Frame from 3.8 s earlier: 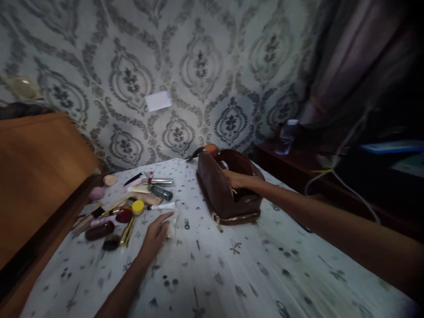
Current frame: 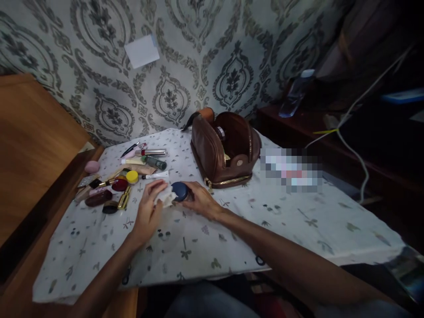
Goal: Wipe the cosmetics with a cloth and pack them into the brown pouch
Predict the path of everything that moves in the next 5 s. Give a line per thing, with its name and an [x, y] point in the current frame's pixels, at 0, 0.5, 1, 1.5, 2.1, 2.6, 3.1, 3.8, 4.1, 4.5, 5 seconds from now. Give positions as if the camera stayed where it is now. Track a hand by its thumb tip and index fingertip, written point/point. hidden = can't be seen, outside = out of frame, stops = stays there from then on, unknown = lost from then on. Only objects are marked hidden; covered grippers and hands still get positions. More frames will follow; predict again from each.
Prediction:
white cloth wipe: [166, 196] [184, 186] [170, 192] [175, 202] [185, 205] [166, 192] [162, 194] [173, 200] [170, 214] [172, 203] [168, 208]
cream jar with blue lid: [180, 192] [189, 196] [181, 196] [180, 196] [177, 202] [175, 209] [176, 201] [180, 202] [180, 202] [178, 205] [176, 207]
left hand: [161, 197]/[168, 185] [185, 188]/[186, 177] [175, 197]/[165, 181] [171, 213]/[171, 186] [180, 212]/[185, 189] [166, 186]/[166, 202] [167, 190]/[174, 201] [164, 209]/[174, 194] [156, 221]/[172, 203] [165, 209]/[172, 192] [163, 216]/[171, 197]
right hand: [178, 204]/[177, 184] [180, 203]/[183, 194] [177, 206]/[178, 189] [179, 205]/[178, 190] [180, 208]/[181, 200] [176, 216]/[173, 195] [173, 210]/[173, 184] [176, 211]/[175, 191] [179, 209]/[177, 191] [179, 213]/[178, 193] [177, 215]/[176, 194]

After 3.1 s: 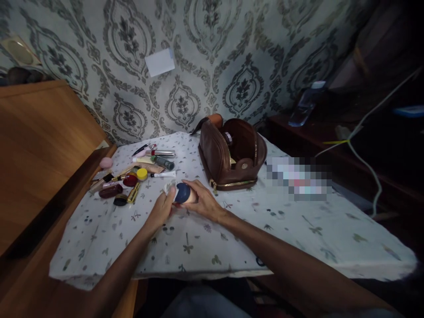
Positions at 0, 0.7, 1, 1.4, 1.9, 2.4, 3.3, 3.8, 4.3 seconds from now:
white cloth wipe: [170, 190] [180, 196] [176, 209] [178, 199] [175, 203] [172, 190] stops
left hand: [175, 186]/[181, 198] [171, 204]/[181, 191] [162, 215]/[179, 199] [172, 204]/[180, 189] [170, 210]/[178, 194] [176, 186]/[180, 195] unknown
right hand: [179, 206]/[181, 182] [182, 207]/[182, 189] [185, 206]/[184, 189] [184, 209]/[184, 191] [183, 211]/[182, 192] [180, 211]/[181, 192] [181, 211]/[182, 192] [181, 213]/[181, 184] [182, 205]/[189, 184]

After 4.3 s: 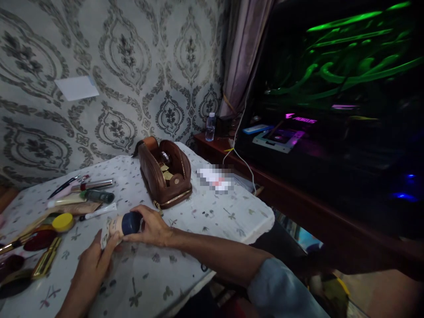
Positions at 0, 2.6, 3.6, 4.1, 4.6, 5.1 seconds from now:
cream jar with blue lid: [125, 225] hidden hidden [153, 154] stops
left hand: [119, 234]/[115, 235] [113, 225]/[113, 227] [115, 226]/[114, 227] [114, 226]/[113, 234] [107, 228]/[110, 231] [105, 230]/[110, 230]
right hand: [121, 244]/[128, 213] [157, 157]/[153, 151] [156, 149]/[154, 147] [126, 207]/[132, 208] [113, 215]/[112, 222] [106, 222]/[111, 228]

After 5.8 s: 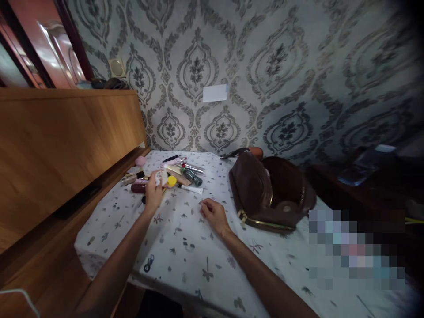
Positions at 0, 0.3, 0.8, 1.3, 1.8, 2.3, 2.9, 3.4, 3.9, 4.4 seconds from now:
white cloth wipe: [157, 181] [145, 172] hidden hidden hidden hidden hidden [186, 214] [191, 202] [196, 201]
red jar with gold lid: [161, 183] [161, 183] [161, 183] [161, 183] [161, 183] [159, 183] [162, 179] [194, 205] [198, 207] [198, 207]
right hand: [200, 203]/[200, 208] [200, 203]/[200, 209] [199, 203]/[199, 209] [198, 203]/[199, 210] [198, 203]/[198, 209] [199, 205]/[198, 210] [201, 206]/[197, 208] [193, 210]/[193, 200] [192, 214]/[193, 201] [191, 214]/[194, 205]

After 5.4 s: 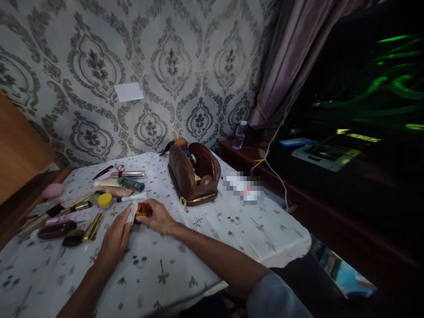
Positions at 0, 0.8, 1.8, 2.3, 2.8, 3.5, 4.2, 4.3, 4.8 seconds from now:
white cloth wipe: [132, 213] [135, 212] [140, 214] [140, 214] [134, 215] [136, 215] [131, 221] [130, 220] [137, 224]
left hand: [130, 221]/[132, 205] [129, 222]/[135, 204] [132, 225]/[142, 209] [132, 225]/[141, 209] [125, 223]/[136, 206] [127, 225]/[139, 207] [126, 223]/[136, 210] [126, 223]/[134, 210] [136, 225]/[137, 221]
right hand: [135, 219]/[139, 206] [140, 218]/[138, 203] [146, 214]/[147, 201] [145, 214]/[145, 200] [144, 224]/[140, 206] [145, 224]/[141, 208] [141, 225]/[143, 212] [139, 223]/[143, 211] [138, 215]/[149, 202]

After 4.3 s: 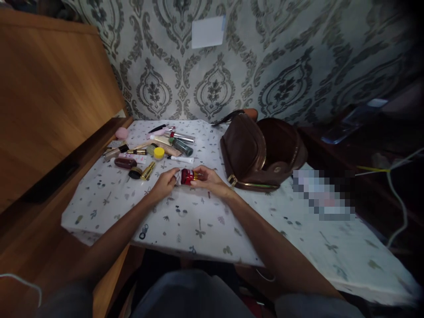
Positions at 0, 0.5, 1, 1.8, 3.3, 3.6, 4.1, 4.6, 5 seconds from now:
white cloth wipe: [178, 178] [185, 183] [178, 174] [179, 180] [173, 179] [173, 182] [172, 186] [176, 189] [183, 182]
red jar with gold lid: [189, 177] [195, 169] [191, 173] [189, 173] [180, 187] [191, 186] [181, 186] [181, 188] [182, 190]
left hand: [175, 178]/[182, 171] [186, 184]/[186, 181] [175, 177]/[180, 170] [179, 177]/[180, 177] [178, 174]/[181, 170] [188, 187]/[189, 189] [180, 192]/[178, 177] [172, 193]/[180, 185] [181, 181]/[185, 185]
right hand: [190, 184]/[192, 174] [190, 176]/[199, 168] [188, 181]/[193, 171] [187, 183]/[190, 169] [180, 199]/[180, 166] [181, 196]/[185, 162] [179, 199]/[180, 169] [177, 200]/[176, 185] [177, 200]/[177, 187]

